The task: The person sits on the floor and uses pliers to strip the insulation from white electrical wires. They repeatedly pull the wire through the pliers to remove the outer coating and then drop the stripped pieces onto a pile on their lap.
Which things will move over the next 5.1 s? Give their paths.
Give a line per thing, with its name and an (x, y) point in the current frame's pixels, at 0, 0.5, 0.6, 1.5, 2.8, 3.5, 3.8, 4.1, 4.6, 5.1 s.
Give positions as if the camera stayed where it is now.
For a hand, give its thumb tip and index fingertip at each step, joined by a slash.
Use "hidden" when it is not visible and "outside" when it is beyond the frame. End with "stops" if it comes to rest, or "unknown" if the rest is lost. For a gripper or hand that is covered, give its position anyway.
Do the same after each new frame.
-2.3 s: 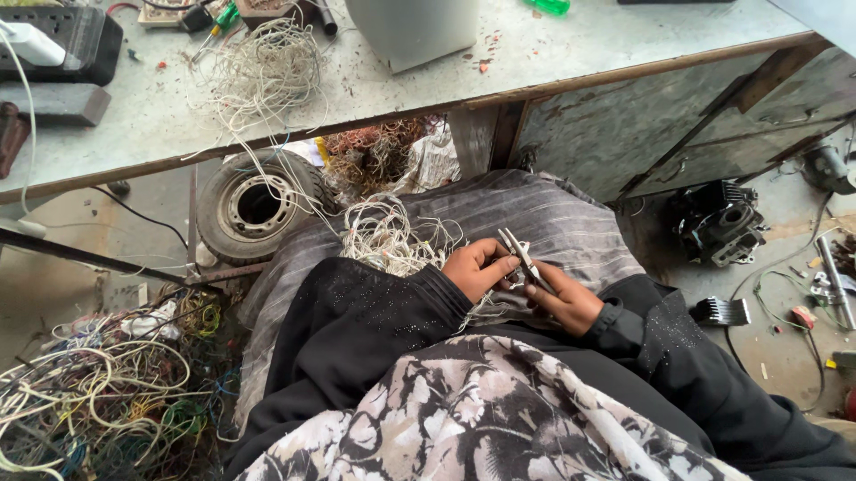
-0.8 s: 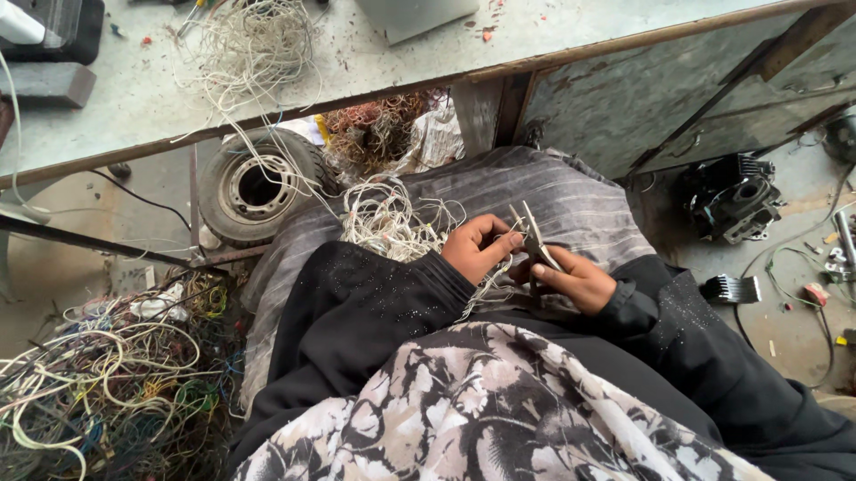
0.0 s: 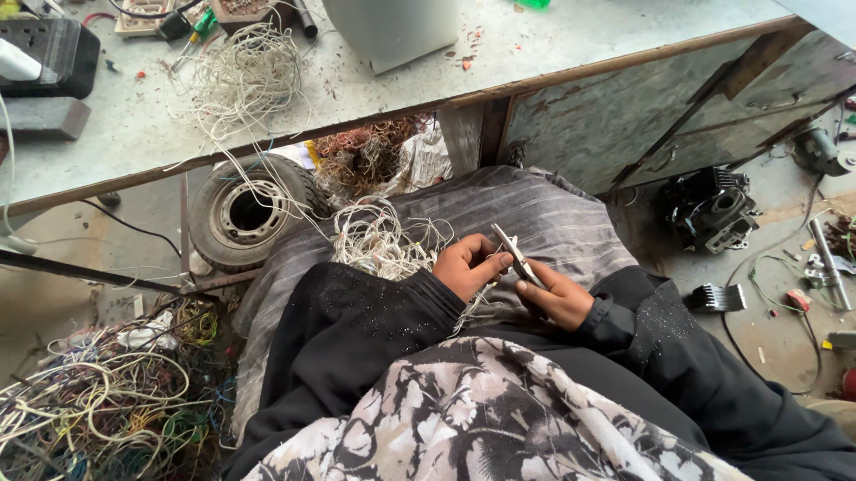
left hand: (506, 258)/(501, 261) (508, 256)/(506, 253) (501, 252)/(498, 245) (471, 229)/(470, 223) (508, 271)/(510, 262) (490, 247)/(493, 243) (494, 251)/(498, 246) (490, 245)/(493, 239) (498, 256)/(506, 250) (503, 269)/(510, 260)
right hand: (520, 284)/(507, 266) (521, 278)/(518, 291) (519, 278)/(507, 281) (527, 280)/(504, 264) (533, 270)/(511, 269) (531, 274)/(504, 265) (535, 265)/(508, 263) (529, 269)/(502, 269) (528, 275)/(513, 267) (530, 275)/(513, 269)

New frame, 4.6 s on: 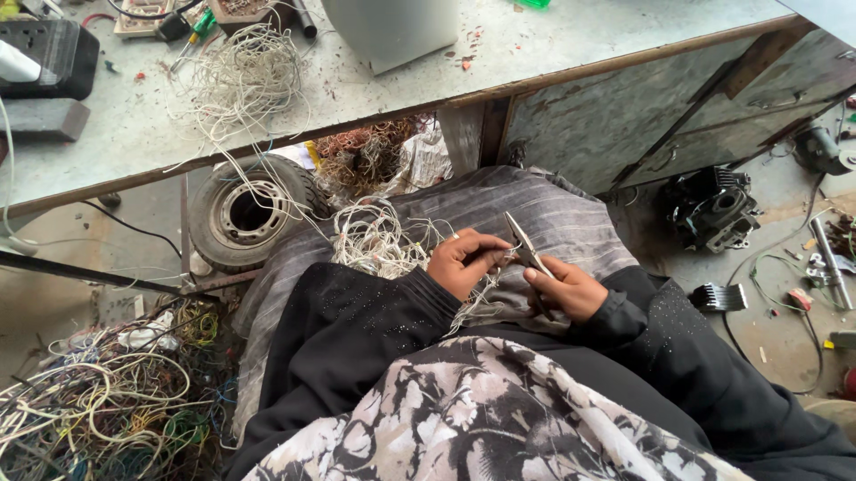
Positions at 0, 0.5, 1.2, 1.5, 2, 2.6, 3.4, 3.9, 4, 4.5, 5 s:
metal long-nose pliers: (528, 254) (525, 259) (529, 255) (527, 254) (520, 261) stops

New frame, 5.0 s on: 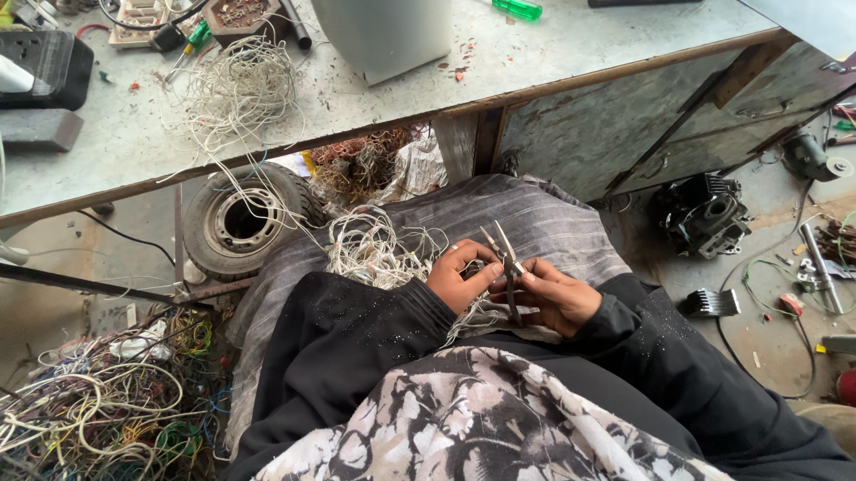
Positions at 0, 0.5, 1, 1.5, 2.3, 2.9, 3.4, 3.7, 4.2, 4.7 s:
left hand: (498, 269)/(494, 265) (497, 270)/(494, 265) (497, 269)/(495, 266) (500, 269)/(496, 267) (495, 265)/(496, 264) (494, 267)/(493, 266) (496, 268)/(493, 268) (499, 270)/(497, 268) (496, 262)/(497, 262) (487, 255)/(494, 265)
right hand: (528, 274)/(510, 275) (528, 274)/(510, 274) (528, 275)/(515, 275) (533, 269)/(522, 285) (537, 268)/(521, 289) (533, 272)/(518, 286) (526, 273)/(507, 279) (518, 282)/(519, 301) (517, 276)/(517, 300) (520, 277)/(511, 278)

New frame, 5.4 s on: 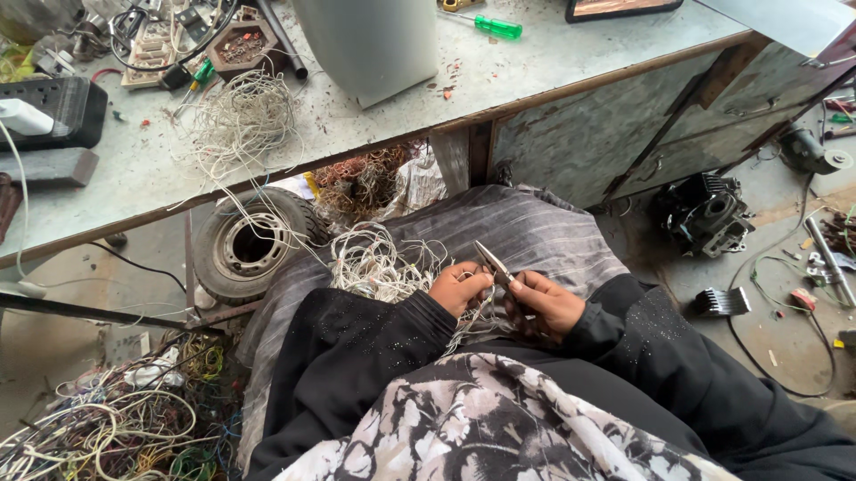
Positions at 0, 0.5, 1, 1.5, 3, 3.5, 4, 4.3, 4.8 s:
tangled bundle of white wires: (388, 269) (383, 271) (384, 270) (384, 272) (380, 273) (379, 271) (379, 267) (384, 270) (395, 290)
small white wire connector: hidden hidden hidden hidden (486, 263) (493, 269) (481, 256) (475, 249) (464, 247)
left hand: (487, 277)/(489, 282) (488, 273)/(491, 275) (488, 280)/(496, 275) (484, 268)/(490, 264) (485, 269)/(483, 258) (487, 276)/(490, 265) (477, 263)/(481, 257) (464, 251)/(467, 245) (454, 250)/(455, 242)

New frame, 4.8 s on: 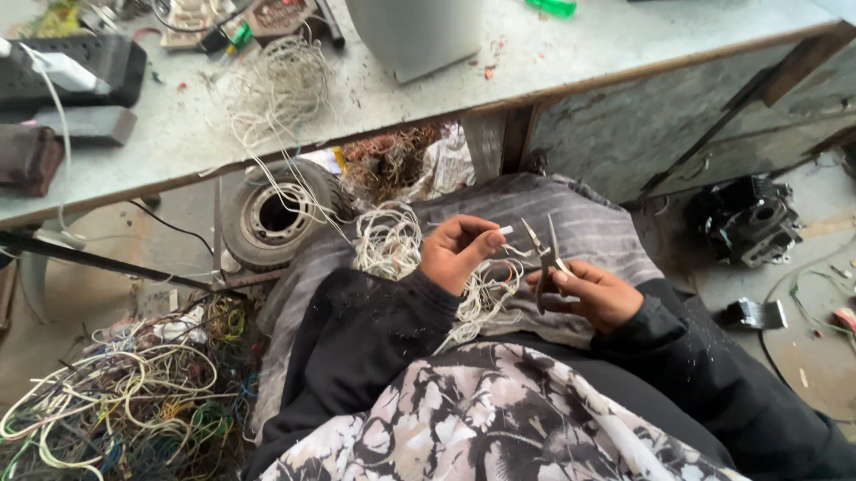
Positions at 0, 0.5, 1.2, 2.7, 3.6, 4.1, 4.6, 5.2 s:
metal long-nose pliers: (550, 261) (567, 245) (593, 227) (534, 277) (526, 274) (542, 264) (529, 249) (489, 213)
tangled bundle of white wires: (428, 261) (428, 261) (458, 272) (427, 251) stops
left hand: (493, 234)/(494, 225) outside (515, 230)/(514, 222) (525, 274)/(527, 262) (487, 245)/(488, 232) (534, 283)/(537, 259) (526, 263)/(534, 253) (494, 228)/(500, 214)
right hand: (562, 273)/(540, 275) (577, 262)/(557, 262) (603, 239)/(588, 242) (542, 298)/(519, 290) (537, 293)/(514, 288) (560, 278)/(542, 281) (560, 271)/(535, 271) (563, 210)/(556, 196)

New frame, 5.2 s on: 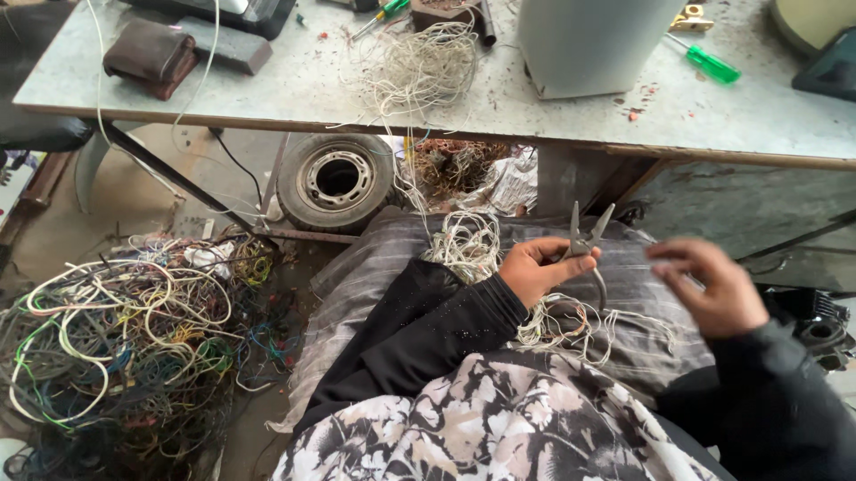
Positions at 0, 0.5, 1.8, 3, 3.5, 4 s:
metal long-nose pliers: (583, 249) (553, 205) (580, 234) (622, 295) (615, 297) (618, 289)
green-handled screwdriver: (702, 59) (702, 59) (706, 40) hidden (675, 261) (645, 263)
left hand: (585, 265)/(592, 253) (558, 216)/(572, 203) (574, 245)/(578, 232) (605, 299)/(613, 298) (596, 293)/(601, 296) (604, 281)/(621, 289)
right hand: (658, 267)/(653, 251) (663, 110)/(662, 111) (710, 53)/(708, 38) (668, 276)/(665, 255) (653, 281)/(651, 258) (642, 286)/(639, 266)

